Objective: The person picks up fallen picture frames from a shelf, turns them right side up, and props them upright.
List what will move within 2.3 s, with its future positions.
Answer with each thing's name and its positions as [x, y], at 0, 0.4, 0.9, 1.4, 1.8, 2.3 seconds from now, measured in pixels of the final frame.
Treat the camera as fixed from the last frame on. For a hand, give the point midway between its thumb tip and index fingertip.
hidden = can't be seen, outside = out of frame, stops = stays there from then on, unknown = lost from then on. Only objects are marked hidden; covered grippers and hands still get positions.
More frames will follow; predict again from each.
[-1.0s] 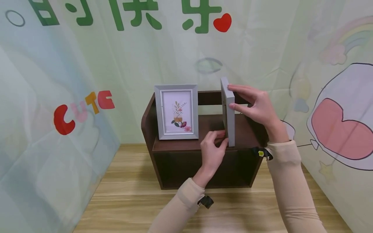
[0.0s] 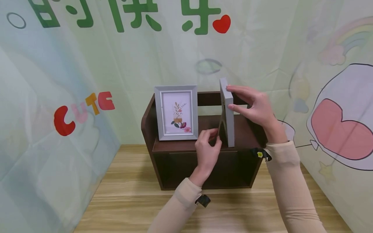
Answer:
left hand: [211, 133] [204, 132] [198, 131] stops
right hand: [221, 100] [217, 100] [211, 101] unknown

